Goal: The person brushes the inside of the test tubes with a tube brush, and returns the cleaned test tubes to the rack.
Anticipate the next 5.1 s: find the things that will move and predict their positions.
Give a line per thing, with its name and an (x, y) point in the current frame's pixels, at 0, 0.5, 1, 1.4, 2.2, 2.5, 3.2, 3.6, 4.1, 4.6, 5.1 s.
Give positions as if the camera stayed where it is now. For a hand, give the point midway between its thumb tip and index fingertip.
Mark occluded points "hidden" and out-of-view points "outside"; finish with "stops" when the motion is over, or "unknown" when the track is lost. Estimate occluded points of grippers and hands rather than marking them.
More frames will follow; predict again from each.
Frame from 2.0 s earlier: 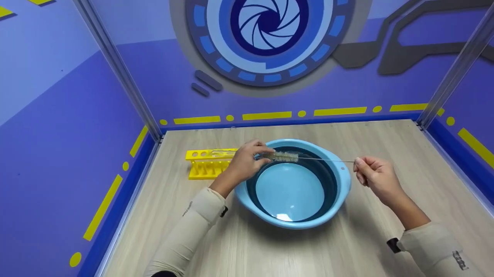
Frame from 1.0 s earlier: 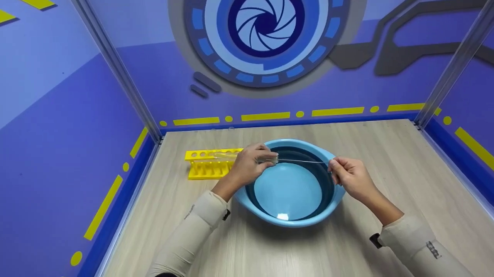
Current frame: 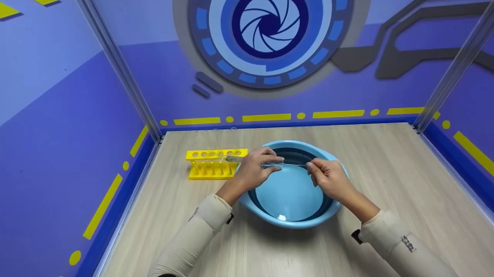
wire-handled tube brush: (272, 162) (266, 162) (266, 163) (268, 163) (268, 161) (268, 163) (267, 168) (266, 165) (268, 169) (269, 171) (275, 172)
left hand: (285, 166) (287, 166) (288, 167) (289, 166) (291, 167) (291, 170) (290, 174) (289, 170) (290, 177) stops
right hand: (309, 173) (301, 173) (303, 177) (305, 178) (308, 175) (307, 179) (305, 184) (304, 179) (305, 183) (310, 183) (317, 183)

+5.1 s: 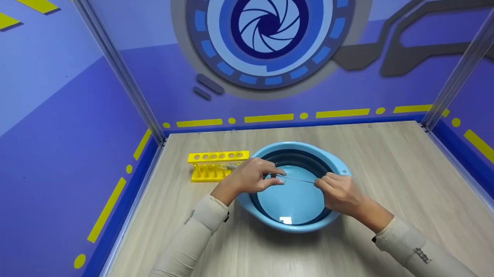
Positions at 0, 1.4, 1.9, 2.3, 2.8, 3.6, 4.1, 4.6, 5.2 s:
clear glass test tube: (250, 170) (244, 162) (242, 164) (240, 170) (240, 168) (239, 164) (237, 163) (238, 164) (252, 168)
wire-handled tube brush: (276, 175) (295, 171) (300, 172) (305, 176) (311, 177) (306, 170) (301, 169) (296, 169) (277, 173)
left hand: (288, 182) (278, 169) (278, 170) (276, 174) (277, 174) (277, 168) (276, 167) (275, 168) (289, 177)
right hand: (319, 187) (339, 189) (343, 189) (348, 187) (359, 185) (350, 187) (344, 187) (340, 187) (319, 191)

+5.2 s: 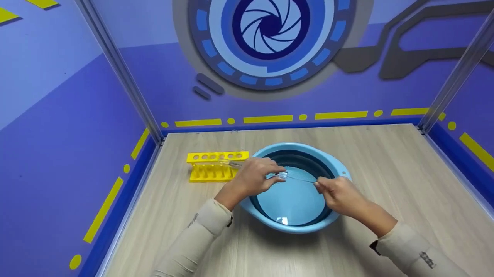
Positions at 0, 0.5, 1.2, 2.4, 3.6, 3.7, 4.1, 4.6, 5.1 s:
clear glass test tube: (252, 168) (257, 168) (256, 168) (253, 174) (256, 172) (256, 173) (246, 171) (238, 171) (235, 164)
wire-handled tube brush: (278, 174) (270, 170) (269, 171) (267, 177) (270, 176) (271, 177) (277, 178) (287, 180) (295, 174)
left hand: (289, 178) (295, 176) (295, 178) (288, 180) (292, 184) (291, 186) (285, 184) (275, 180) (272, 172)
right hand: (320, 192) (311, 190) (310, 189) (303, 191) (310, 195) (311, 195) (318, 195) (330, 194) (339, 189)

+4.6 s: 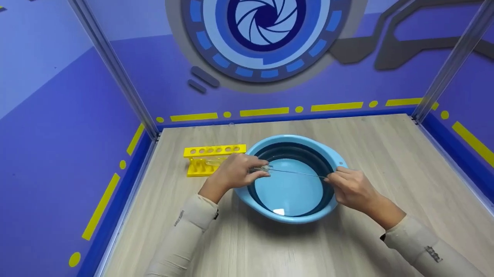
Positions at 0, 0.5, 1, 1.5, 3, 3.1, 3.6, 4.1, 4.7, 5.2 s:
clear glass test tube: (237, 165) (234, 158) (229, 156) (229, 161) (233, 165) (233, 165) (234, 164) (234, 160) (234, 157) (239, 159)
wire-handled tube brush: (286, 172) (294, 166) (299, 166) (303, 168) (311, 171) (312, 171) (314, 170) (314, 168) (306, 162) (294, 165)
left hand: (274, 172) (270, 164) (264, 162) (263, 165) (267, 171) (267, 171) (269, 170) (270, 165) (269, 160) (275, 162)
right hand: (329, 185) (337, 179) (344, 183) (348, 185) (360, 173) (358, 174) (361, 176) (361, 179) (351, 176) (336, 179)

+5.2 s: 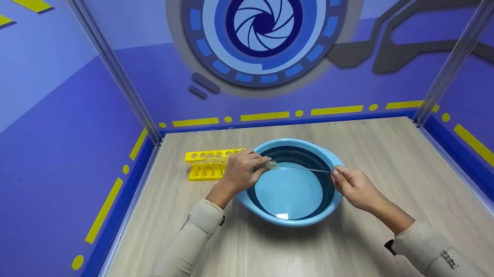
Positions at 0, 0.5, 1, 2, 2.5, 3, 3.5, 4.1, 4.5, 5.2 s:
clear glass test tube: (238, 162) (243, 164) (250, 166) (254, 166) (253, 166) (253, 172) (253, 165) (253, 165) (252, 172) (235, 175)
wire-handled tube brush: (292, 168) (282, 170) (273, 170) (267, 168) (267, 170) (267, 174) (267, 166) (266, 169) (269, 174) (286, 183)
left hand: (273, 165) (280, 170) (285, 174) (291, 173) (291, 175) (290, 183) (291, 171) (291, 173) (291, 180) (269, 183)
right hand: (334, 182) (323, 181) (316, 180) (306, 183) (305, 183) (307, 183) (307, 181) (306, 181) (311, 183) (328, 194)

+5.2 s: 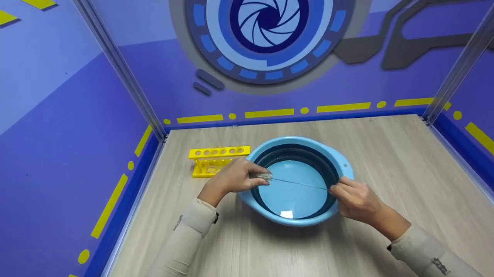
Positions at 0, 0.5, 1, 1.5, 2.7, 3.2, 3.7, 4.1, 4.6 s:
clear glass test tube: (239, 173) (234, 169) (229, 170) (217, 165) (213, 154) (207, 150) (215, 146) (219, 145) (220, 139)
wire-handled tube brush: (290, 182) (297, 181) (302, 182) (308, 180) (307, 174) stops
left hand: (273, 181) (268, 177) (262, 176) (251, 168) (229, 146) (217, 141) (226, 138) (230, 136) (229, 126)
right hand: (333, 193) (339, 194) (345, 194) (354, 191) (341, 177) stops

